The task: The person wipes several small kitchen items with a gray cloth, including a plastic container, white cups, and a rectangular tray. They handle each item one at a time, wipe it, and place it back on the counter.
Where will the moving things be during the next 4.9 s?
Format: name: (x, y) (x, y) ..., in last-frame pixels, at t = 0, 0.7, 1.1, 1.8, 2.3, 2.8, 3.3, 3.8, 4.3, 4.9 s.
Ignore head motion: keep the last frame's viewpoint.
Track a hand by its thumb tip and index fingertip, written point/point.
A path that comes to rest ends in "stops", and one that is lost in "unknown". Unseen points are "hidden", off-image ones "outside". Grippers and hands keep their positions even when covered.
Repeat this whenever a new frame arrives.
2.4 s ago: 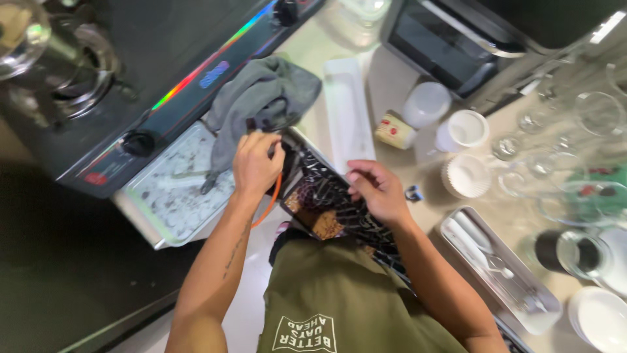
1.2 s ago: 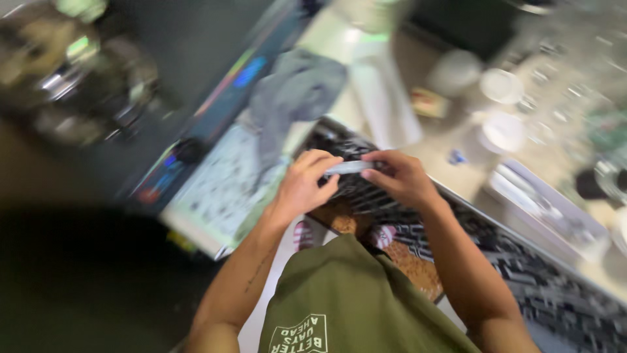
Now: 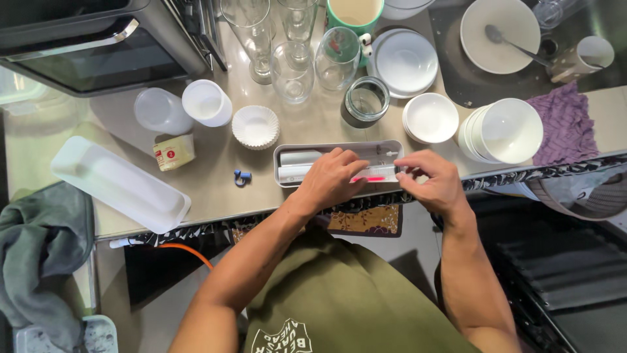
small yellow packet with red print: (173, 152) (173, 152) (173, 152) (173, 152) (181, 150) (146, 163) (46, 181) (53, 161) (42, 165) (28, 171)
left hand: (363, 181)/(367, 163) (366, 173)/(360, 157) (353, 179)/(353, 175) (267, 160)/(260, 152) (161, 158)/(160, 153) (134, 180)/(127, 165) (44, 189)/(21, 181) (64, 175)/(38, 153) (67, 167)/(26, 134) (152, 105)/(150, 98)
right hand: (398, 177)/(396, 162) (389, 179)/(388, 159) (395, 180)/(388, 163) (309, 147)/(308, 139) (192, 169)/(192, 147) (158, 168)/(159, 150) (70, 175)/(64, 161) (90, 164)/(75, 140) (107, 167)/(111, 138) (154, 139)/(165, 134)

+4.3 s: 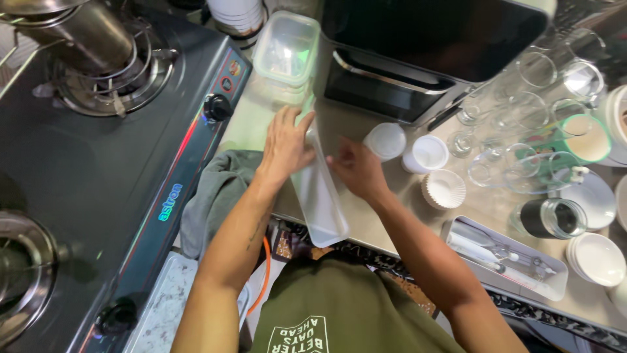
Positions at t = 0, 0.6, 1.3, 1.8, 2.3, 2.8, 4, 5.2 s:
long translucent white tray: (316, 191) (316, 191) (316, 191) (316, 191) (316, 191) (317, 214) (312, 195) (313, 194)
stack of translucent plastic cups: (385, 141) (379, 139) (335, 157) (310, 179) (308, 190) (307, 186) (307, 155) (306, 156)
left hand: (310, 148)/(310, 113) (384, 132)/(371, 121) (335, 155)/(312, 146) (306, 180)/(292, 190) (305, 188)/(289, 177) (310, 214)/(313, 179) (315, 160)/(299, 142) (301, 174)/(309, 135)
right hand: (331, 161)/(343, 141) (382, 161)/(380, 157) (355, 167)/(349, 153) (329, 179)/(323, 169) (317, 193)/(317, 174) (331, 212)/(325, 177) (334, 207)/(327, 172) (322, 185)/(323, 157)

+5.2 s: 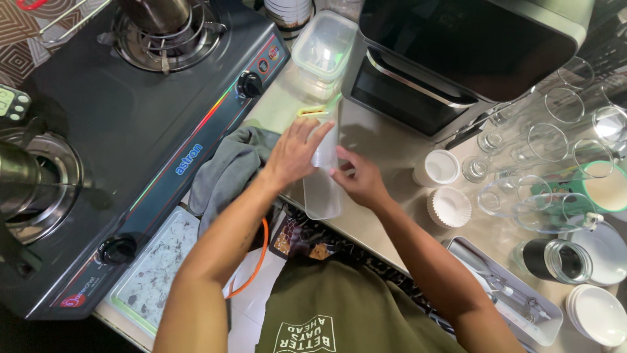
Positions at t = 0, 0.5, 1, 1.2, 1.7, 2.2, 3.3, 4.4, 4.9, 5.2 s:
long translucent white tray: (322, 176) (324, 188) (323, 169) (324, 168) (326, 161) stops
stack of translucent plastic cups: (324, 145) (322, 156) (317, 121) stops
stack of small white cups: (438, 168) (438, 168) (438, 168) (438, 168) (438, 168) (414, 155) (323, 162) (324, 155) stops
stack of white fluted paper liners: (450, 207) (450, 207) (450, 207) (450, 207) (450, 207) (450, 207) (450, 207) (450, 207) (448, 202) (416, 190)
left hand: (316, 157)/(332, 119) (320, 183)/(334, 156) (315, 140)/(327, 122) (317, 136)/(328, 118) (422, 167)/(414, 137) (405, 152)/(407, 141) (327, 173)/(322, 140) (421, 202)/(417, 178) (439, 201)/(429, 189) (403, 190)/(398, 174)
right hand: (333, 173)/(340, 148) (334, 175)/(336, 149) (337, 185)/(338, 149) (338, 184)/(339, 149) (391, 203)/(389, 194) (438, 198)/(441, 184) (332, 179)/(335, 149) (440, 188)/(444, 170) (456, 205)/(470, 185) (424, 193)/(425, 178)

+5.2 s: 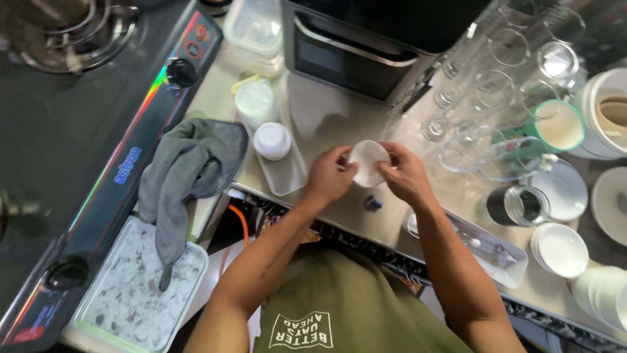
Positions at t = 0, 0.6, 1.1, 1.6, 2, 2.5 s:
long translucent white tray: (274, 152) (274, 152) (274, 152) (274, 152) (302, 149) (361, 150)
stack of white fluted paper liners: (368, 163) (274, 172) (275, 169) (284, 171) (324, 185) (385, 185)
left hand: (356, 165)/(350, 149) (267, 177)/(256, 164) (282, 180)/(262, 171) (291, 186)/(258, 155) (323, 215)/(302, 174) (383, 230)/(376, 198)
right hand: (377, 164)/(377, 148) (288, 166)/(286, 148) (286, 166)/(283, 151) (302, 168)/(303, 146) (340, 178)/(339, 162) (432, 234)/(442, 223)

